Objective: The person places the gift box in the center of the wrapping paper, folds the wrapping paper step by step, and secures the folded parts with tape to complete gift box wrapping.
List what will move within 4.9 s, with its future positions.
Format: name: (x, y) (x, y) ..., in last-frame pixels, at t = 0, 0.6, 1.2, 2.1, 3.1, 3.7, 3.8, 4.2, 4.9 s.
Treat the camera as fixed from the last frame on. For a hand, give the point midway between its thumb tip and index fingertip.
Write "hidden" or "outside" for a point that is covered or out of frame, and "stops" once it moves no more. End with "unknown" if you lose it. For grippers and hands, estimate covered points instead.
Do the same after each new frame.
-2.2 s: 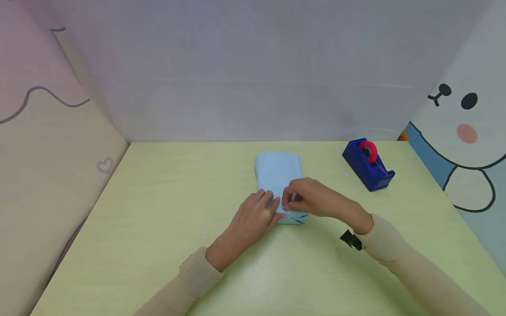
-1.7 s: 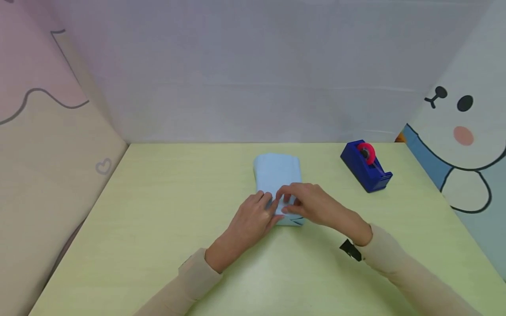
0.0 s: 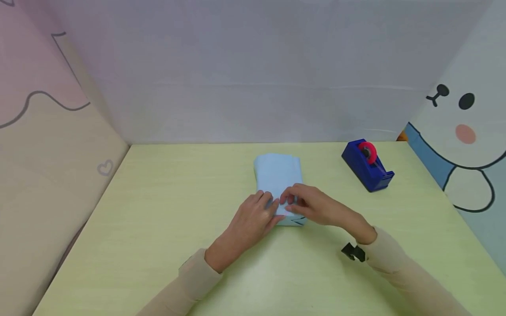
left hand: (279, 210) (276, 206) (262, 191) (263, 192) (261, 182) (263, 183) (263, 184) (266, 188) (264, 191)
right hand: (285, 206) (289, 202) (294, 194) (296, 190) (300, 187) (303, 188) (302, 188) (301, 186) (305, 189)

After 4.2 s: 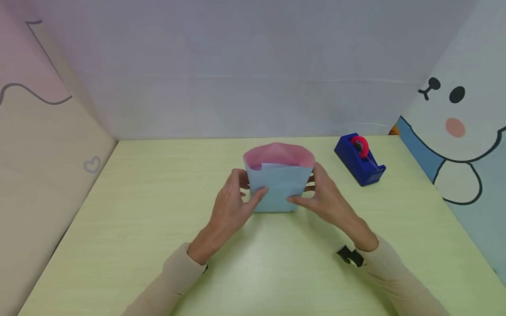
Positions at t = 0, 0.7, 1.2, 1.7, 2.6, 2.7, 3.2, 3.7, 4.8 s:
left hand: (257, 185) (255, 188) (253, 177) (254, 178) (253, 173) (254, 172) (254, 171) (253, 170) (254, 166)
right hand: (293, 182) (297, 185) (300, 179) (296, 177) (294, 173) (294, 173) (293, 169) stops

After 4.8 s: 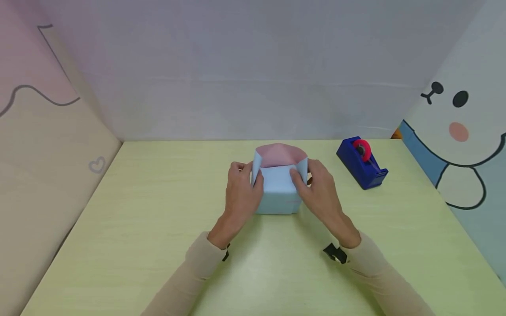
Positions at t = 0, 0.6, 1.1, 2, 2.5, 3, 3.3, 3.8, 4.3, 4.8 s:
left hand: (256, 168) (255, 169) (256, 171) (255, 168) (256, 173) (256, 175) (255, 174) (271, 177) (284, 189) (283, 188)
right hand: (294, 171) (298, 169) (297, 172) (296, 174) (298, 174) (299, 171) (298, 173) (298, 173) (298, 174) (295, 181)

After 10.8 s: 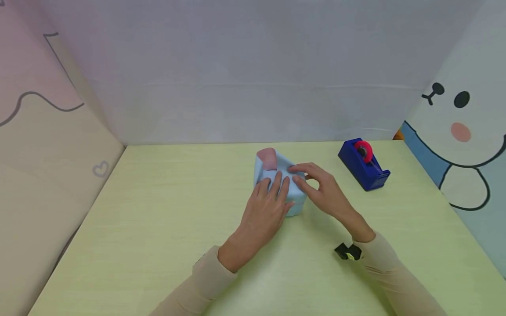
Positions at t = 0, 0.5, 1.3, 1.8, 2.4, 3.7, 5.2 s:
left hand: (288, 191) (289, 191) (289, 191) (289, 193) (275, 185) (257, 172) (272, 179)
right hand: (291, 176) (288, 173) (281, 166) (285, 173) (291, 179) stops

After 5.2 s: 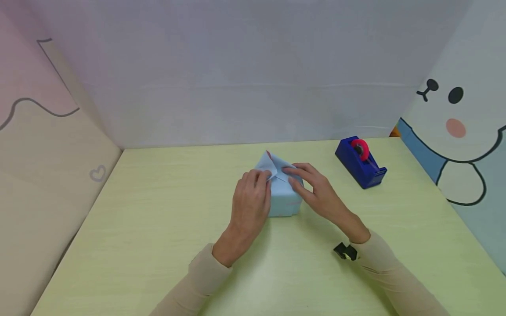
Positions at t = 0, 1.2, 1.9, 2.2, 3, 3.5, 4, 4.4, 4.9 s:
left hand: (268, 179) (273, 181) (269, 179) (270, 180) (269, 178) (263, 174) (264, 170) (267, 170) (271, 173)

